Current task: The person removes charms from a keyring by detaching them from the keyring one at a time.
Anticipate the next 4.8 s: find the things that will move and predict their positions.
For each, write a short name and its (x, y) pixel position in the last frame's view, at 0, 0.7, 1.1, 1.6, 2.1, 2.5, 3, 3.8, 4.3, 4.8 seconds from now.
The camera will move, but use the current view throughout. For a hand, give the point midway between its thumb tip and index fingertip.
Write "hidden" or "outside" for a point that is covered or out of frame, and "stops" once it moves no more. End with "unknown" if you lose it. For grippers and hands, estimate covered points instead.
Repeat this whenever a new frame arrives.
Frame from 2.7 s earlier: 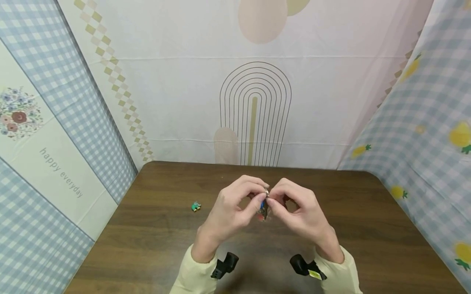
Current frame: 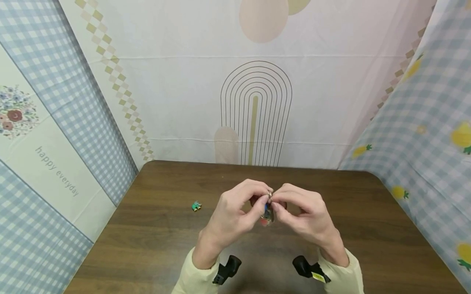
left hand: (270, 197) (268, 202) (268, 204) (269, 200) (269, 200) (269, 201) (267, 207) stops

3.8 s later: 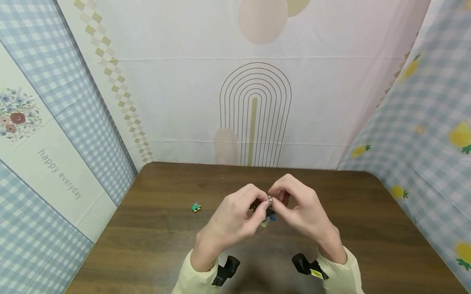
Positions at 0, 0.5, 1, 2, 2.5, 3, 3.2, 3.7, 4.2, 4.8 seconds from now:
keyring with key and charms: (269, 212) (270, 213) (270, 214) (267, 217) (269, 216) (274, 202) (274, 203) (269, 206) stops
small blue charm: hidden hidden hidden hidden hidden hidden (249, 203) (226, 193) (219, 197) (217, 204)
left hand: (268, 204) (268, 205) (269, 207) (265, 208) (266, 209) (259, 206) (252, 197) (229, 185) (221, 190) (219, 198)
right hand: (273, 198) (273, 200) (276, 201) (270, 204) (274, 204) (280, 193) (281, 192) (276, 194) stops

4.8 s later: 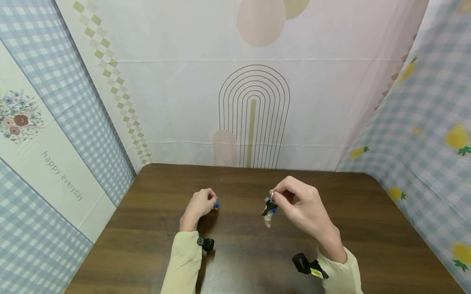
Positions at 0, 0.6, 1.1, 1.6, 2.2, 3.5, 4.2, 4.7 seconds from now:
left hand: (218, 199) (216, 198) (220, 189) (226, 185) (241, 192) (272, 205) stops

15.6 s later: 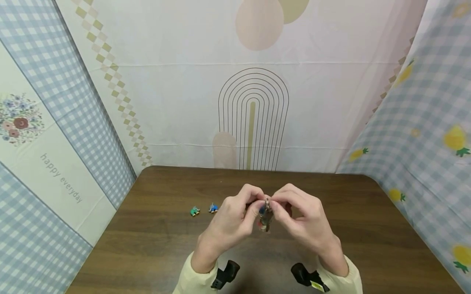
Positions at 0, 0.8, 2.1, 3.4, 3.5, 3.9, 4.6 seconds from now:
keyring with key and charms: (266, 214) (267, 218) (271, 212) (268, 212) (268, 213) (269, 214) (274, 209)
right hand: (273, 204) (272, 203) (276, 198) (275, 199) (276, 200) (276, 200) (281, 196)

